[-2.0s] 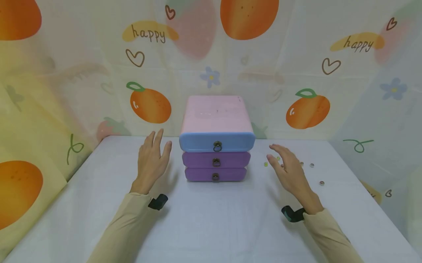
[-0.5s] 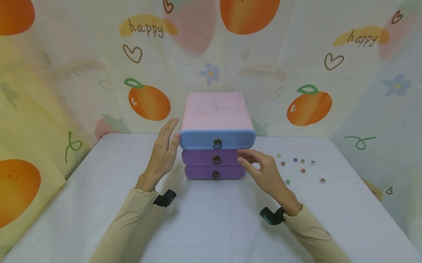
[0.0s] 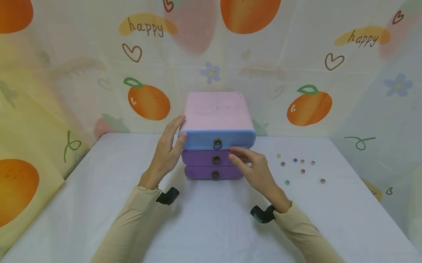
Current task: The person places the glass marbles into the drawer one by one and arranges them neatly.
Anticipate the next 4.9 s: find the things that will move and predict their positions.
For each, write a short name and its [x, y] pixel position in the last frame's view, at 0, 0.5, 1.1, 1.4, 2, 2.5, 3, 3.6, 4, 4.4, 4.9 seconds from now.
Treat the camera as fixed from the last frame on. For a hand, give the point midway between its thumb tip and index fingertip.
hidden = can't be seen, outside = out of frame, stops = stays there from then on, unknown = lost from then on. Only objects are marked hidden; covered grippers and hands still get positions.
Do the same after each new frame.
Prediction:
blue plastic drawer with ring pull: [218, 140] [218, 140] [218, 140] [218, 140] [217, 139] [217, 141] [218, 143] [218, 147] [218, 150] [219, 153] [219, 154]
right hand: [226, 154] [219, 153] [216, 150] [215, 150] [212, 150] [212, 152] [212, 156] [213, 164] [213, 170] [214, 175] [215, 177]

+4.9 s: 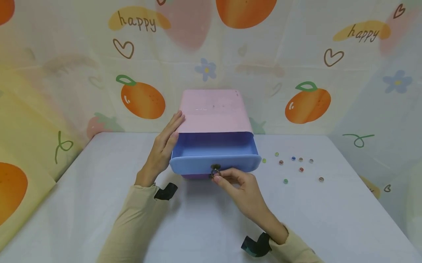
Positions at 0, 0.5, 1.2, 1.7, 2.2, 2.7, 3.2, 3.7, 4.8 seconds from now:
right hand: [211, 179] [211, 182] [212, 182] [222, 179] [234, 174] [249, 170] [259, 168] [266, 162] [276, 169]

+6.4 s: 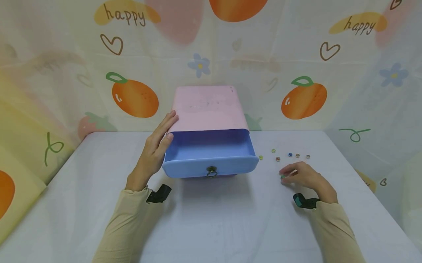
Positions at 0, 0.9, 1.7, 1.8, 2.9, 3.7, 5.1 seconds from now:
green glass marble: [282, 177] [282, 176] [281, 165] [281, 163] [277, 152] [276, 147] [261, 142]
right hand: [276, 178] [275, 178] [273, 165] [273, 164] [272, 153] [271, 149] [256, 144]

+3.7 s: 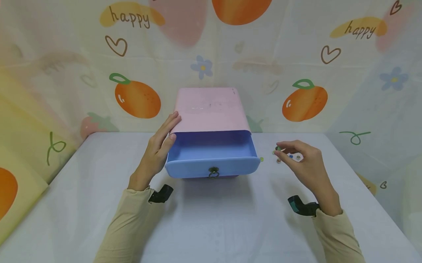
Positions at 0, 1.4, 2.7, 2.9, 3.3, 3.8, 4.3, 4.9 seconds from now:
green glass marble: [278, 148] [263, 143] [235, 137] [234, 137] [230, 140] [225, 145] [224, 149] hidden
right hand: [273, 150] [258, 145] [231, 140] [229, 140] [226, 143] [221, 148] stops

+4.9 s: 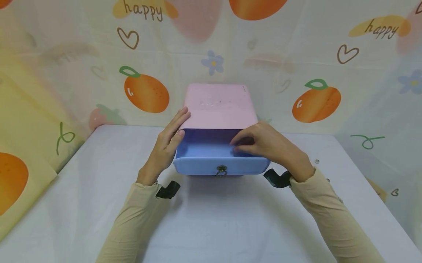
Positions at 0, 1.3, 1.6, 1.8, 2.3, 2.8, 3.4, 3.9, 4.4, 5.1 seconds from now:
right hand: [230, 148] [252, 140] [256, 142] [259, 143] [262, 144] [260, 145] [263, 149] [264, 153] [265, 158] [263, 162]

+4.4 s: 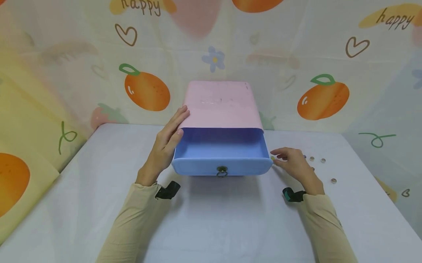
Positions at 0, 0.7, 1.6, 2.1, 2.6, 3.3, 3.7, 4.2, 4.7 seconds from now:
yellow-green glass marble: [273, 158] [274, 159] [273, 160] [274, 160] [275, 156] [276, 150] [276, 145] [274, 143] [274, 141]
right hand: [269, 157] [266, 161] [266, 164] [267, 162] [268, 156] [269, 150] [269, 146] [268, 144] [268, 142]

